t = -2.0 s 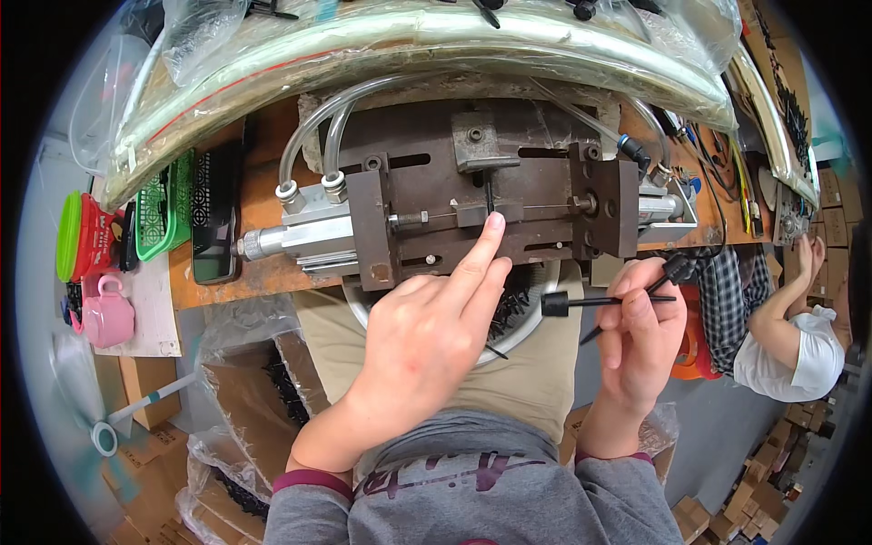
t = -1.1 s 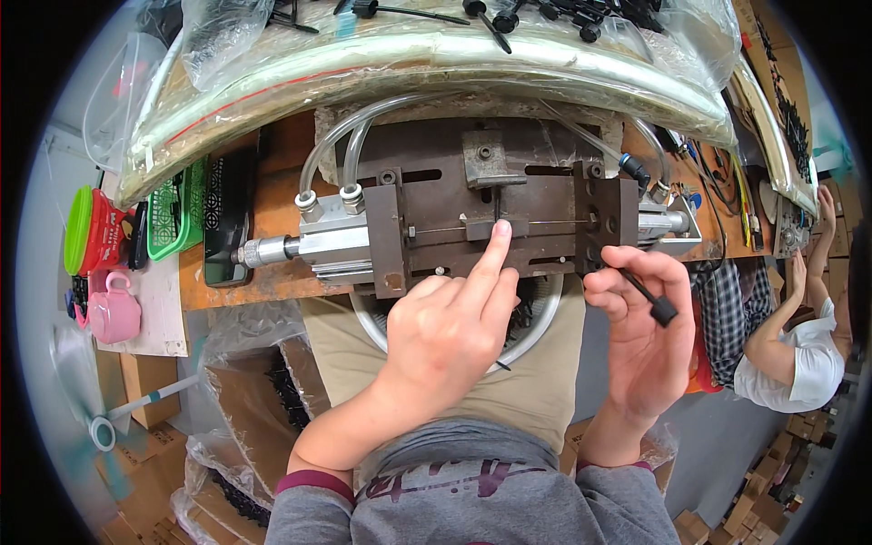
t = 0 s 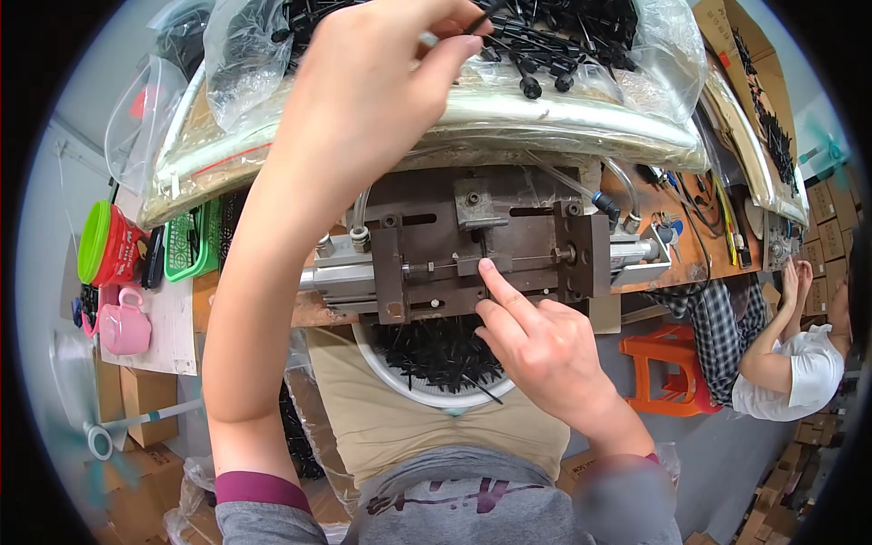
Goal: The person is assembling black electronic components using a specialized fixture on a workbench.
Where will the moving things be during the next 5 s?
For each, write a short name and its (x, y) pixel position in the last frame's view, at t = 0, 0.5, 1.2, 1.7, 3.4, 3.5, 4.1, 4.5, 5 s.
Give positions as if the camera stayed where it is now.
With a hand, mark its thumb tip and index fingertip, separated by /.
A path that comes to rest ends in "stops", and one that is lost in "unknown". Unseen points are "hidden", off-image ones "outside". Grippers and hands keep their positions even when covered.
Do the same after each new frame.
black plastic stem with cap: (478, 22) (481, 266) (485, 264) (484, 249) hidden hidden hidden hidden hidden
small bunch of black capped stems: hidden (548, 40) (496, 20) outside (584, 331) (589, 329) (601, 323) (588, 347) (589, 328)
black plastic stem with cap: hidden hidden hidden hidden hidden hidden (482, 255) (485, 274) hidden
left hand: (484, 31)/(485, 27) (481, 346)/(479, 305) (487, 342)/(486, 318) (492, 331)/(488, 309) (523, 381)/(533, 339) (525, 388)/(538, 347) (487, 337)/(487, 314) (513, 361)/(510, 322) (487, 359)/(492, 324)
right hand: (489, 336)/(491, 314) (547, 53)/(537, 6) (483, 48)/(479, 16) outside (588, 292)/(573, 301) (584, 294)/(569, 304) (608, 291)/(585, 309) (573, 309)/(559, 341) (580, 306)/(556, 310)

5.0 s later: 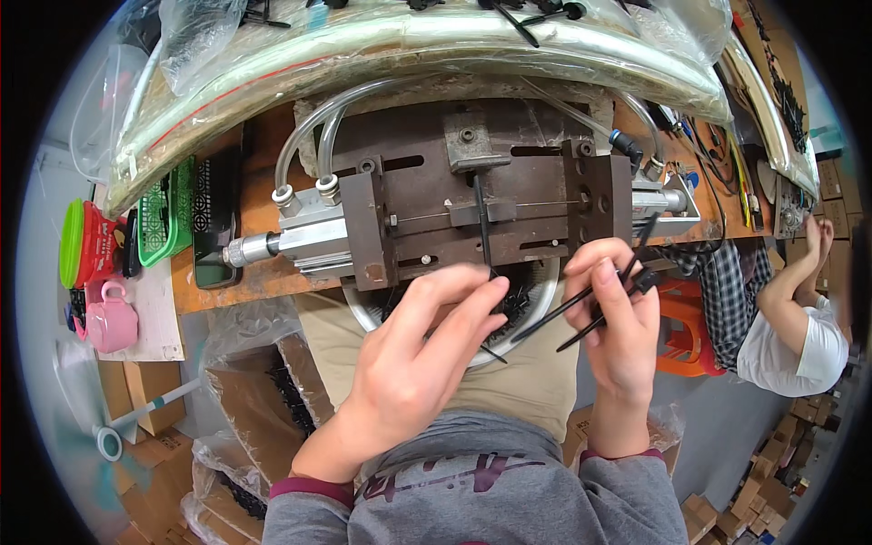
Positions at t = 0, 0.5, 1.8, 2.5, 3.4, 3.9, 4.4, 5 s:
small bunch of black capped stems: (609, 290) (632, 295) (600, 320) (667, 273) hidden hidden hidden hidden
black plastic stem with cap: (485, 232) (484, 200) hidden hidden hidden hidden hidden hidden
black plastic stem with cap: hidden hidden (484, 199) (489, 247) hidden hidden hidden hidden
black plastic stem with cap: hidden hidden hidden hidden (572, 254) (482, 201) (486, 197) (533, 261)
left hand: (491, 324)/(496, 285) (486, 299)/(492, 268) (494, 312)/(505, 272) (497, 323)/(484, 293) (528, 351)/(535, 314) (490, 298)/(487, 273) (491, 292)/(490, 269) (516, 353)/(515, 327)
right hand: (600, 264)/(571, 268) (583, 290)/(594, 256) (567, 287)/(588, 255) (611, 272)/(604, 258) (576, 235)/(554, 232) (552, 6)/outside outside outside

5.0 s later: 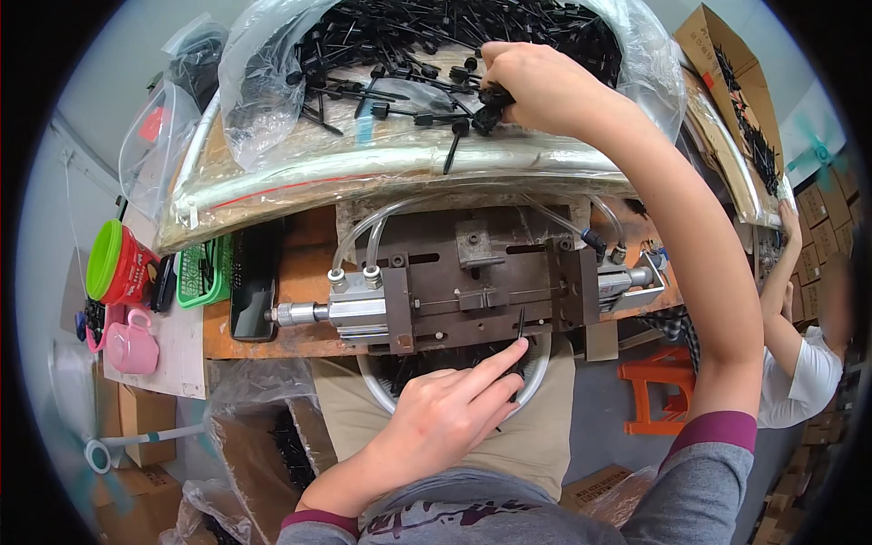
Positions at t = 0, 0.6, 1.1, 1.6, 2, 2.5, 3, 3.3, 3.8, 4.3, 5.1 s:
large bunch of black capped stems: (493, 104) (565, 73) (533, 336) (550, 355) (564, 344) (570, 326) (599, 98) (616, 83) (618, 242) (628, 337) (630, 374)
black plastic stem with cap: hidden hidden hidden hidden hidden hidden hidden hidden (499, 255) (513, 296) (513, 296)
left hand: (508, 407)/(507, 385) (513, 391)/(507, 347) (507, 390)/(500, 339) (495, 392)/(506, 372) (502, 380)/(507, 355) (508, 355)/(513, 331) (527, 75)/(538, 68) (491, 170)/(499, 155) (443, 272)/(458, 257) (439, 266)/(448, 250) (483, 368)/(484, 346)
right hand: (498, 112)/(494, 88) (556, 53)/(549, 54) (518, 343)/(512, 300) (529, 365)/(531, 332) (525, 325)/(535, 310) (520, 305)/(523, 286) (559, 50)/(563, 54) (578, 48)/(590, 55) (602, 224)/(609, 207) (607, 321)/(621, 311) (616, 369)/(632, 359)

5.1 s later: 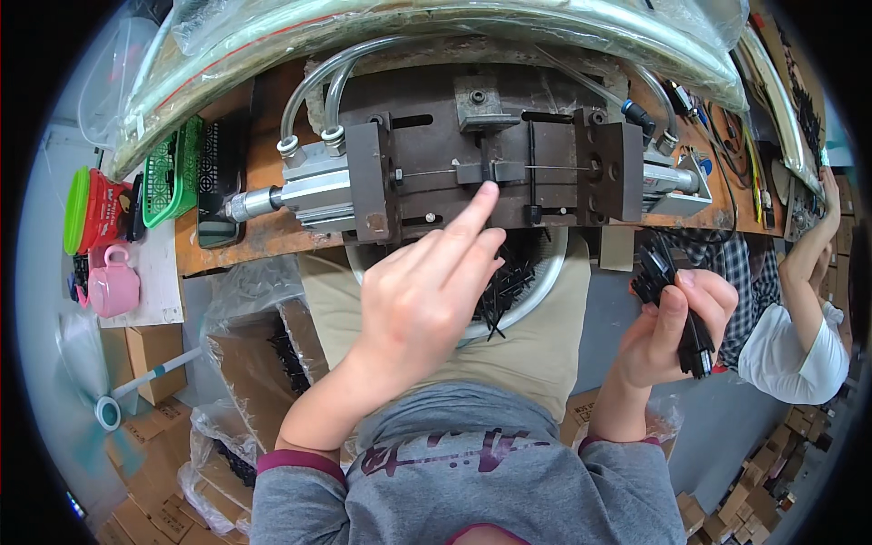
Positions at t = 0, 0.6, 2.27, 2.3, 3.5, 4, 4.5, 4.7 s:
large bunch of black capped stems: (673, 302) (678, 311) (656, 305) (656, 303) (626, 253) (629, 257) (651, 246) (637, 246)
black plastic stem with cap: hidden hidden (523, 308) (524, 308) (488, 330) (507, 309) (435, 358) (508, 322)
black plastic stem with cap: hidden hidden hidden hidden hidden hidden (495, 207) (493, 166)
left hand: (489, 265)/(490, 237) (488, 254)/(492, 228) (489, 255)/(492, 229) (489, 256)/(492, 230) (488, 272)/(479, 245) (512, 278)/(513, 229) (492, 306)/(498, 267) (488, 266)/(493, 239)
right hand: (659, 292)/(678, 283) (668, 304)/(678, 292) (659, 303)/(660, 286) (658, 301)/(658, 284) (641, 239)/(625, 231) (644, 235)/(624, 230) (676, 235)/(659, 222) (649, 246)/(643, 222)

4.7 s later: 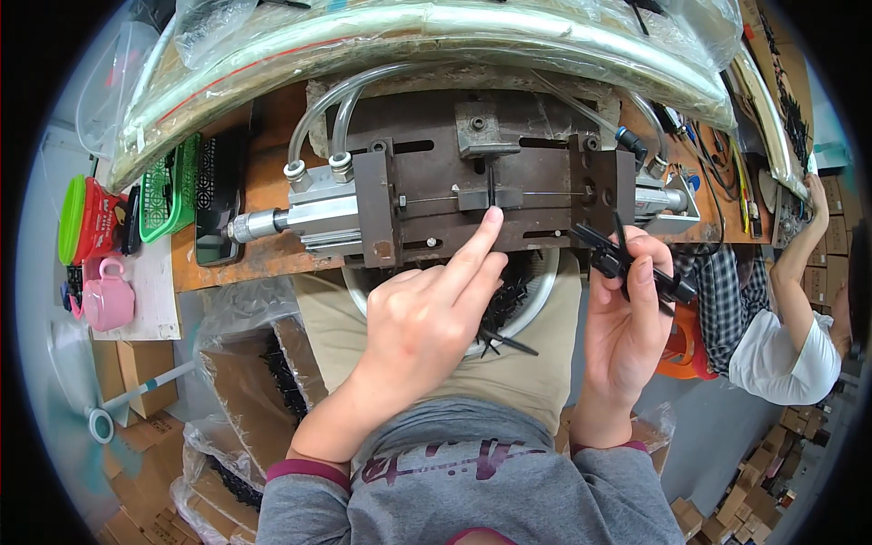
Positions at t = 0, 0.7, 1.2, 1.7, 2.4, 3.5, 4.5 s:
large bunch of black capped stems: (629, 267) (597, 278) (635, 268) (635, 296) (612, 281) hidden hidden
black plastic stem with cap: (507, 341) (509, 427) (490, 366) (515, 321) (524, 325) hidden hidden
black plastic stem with cap: (492, 191) (492, 257) hidden hidden hidden hidden hidden
left hand: (487, 287)/(492, 262) (510, 340)/(555, 307) (491, 306)/(494, 278) (497, 287)/(500, 256) (493, 282)/(493, 257) (519, 275)/(506, 261) (411, 329)/(463, 317)
right hand: (641, 267)/(636, 244) (577, 277)/(565, 265) (625, 265)/(621, 244) (600, 281)/(617, 255) (585, 254)/(615, 248) (705, 292)/(692, 201) (481, 254)/(479, 234)

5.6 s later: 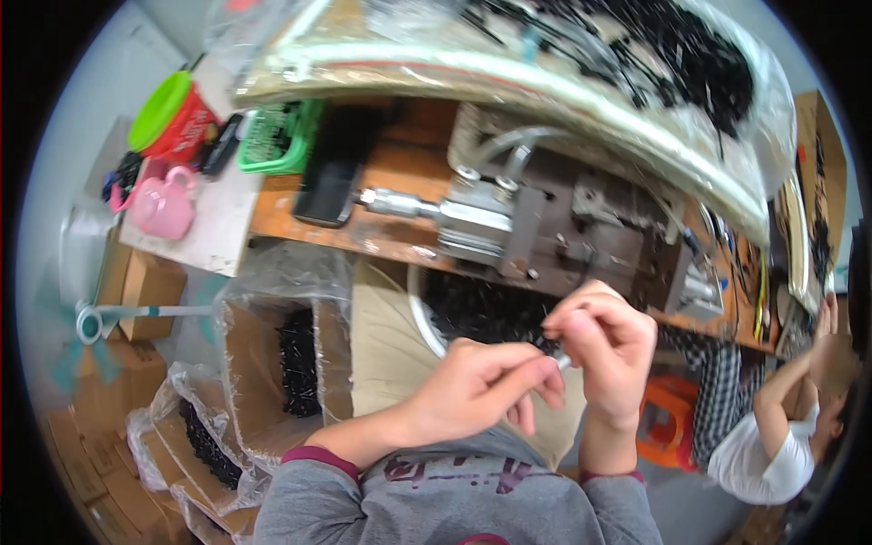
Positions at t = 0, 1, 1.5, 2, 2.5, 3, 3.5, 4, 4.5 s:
black plastic stem with cap: (545, 347) (278, 140) hidden hidden hidden hidden hidden hidden hidden
black plastic stem with cap: (579, 293) (642, 308) (617, 320) (588, 306) (585, 334) (584, 341) (581, 328) (584, 252) (585, 238)
left hand: (547, 365)/(552, 390) (271, 148)/(266, 138) (279, 138)/(284, 125) (338, 232)/(334, 192) (529, 396)/(553, 371) (530, 396)/(550, 371) (535, 390)/(555, 362) (562, 326)/(573, 305) (560, 314)/(571, 296)
right hand: (569, 317)/(557, 318) (657, 307)/(639, 300) (606, 322)/(595, 312) (590, 303)/(590, 288) (623, 291)/(596, 300) (607, 310)/(592, 305) (605, 296)/(598, 276) (623, 74)/(629, 30) (639, 87)/(638, 71)

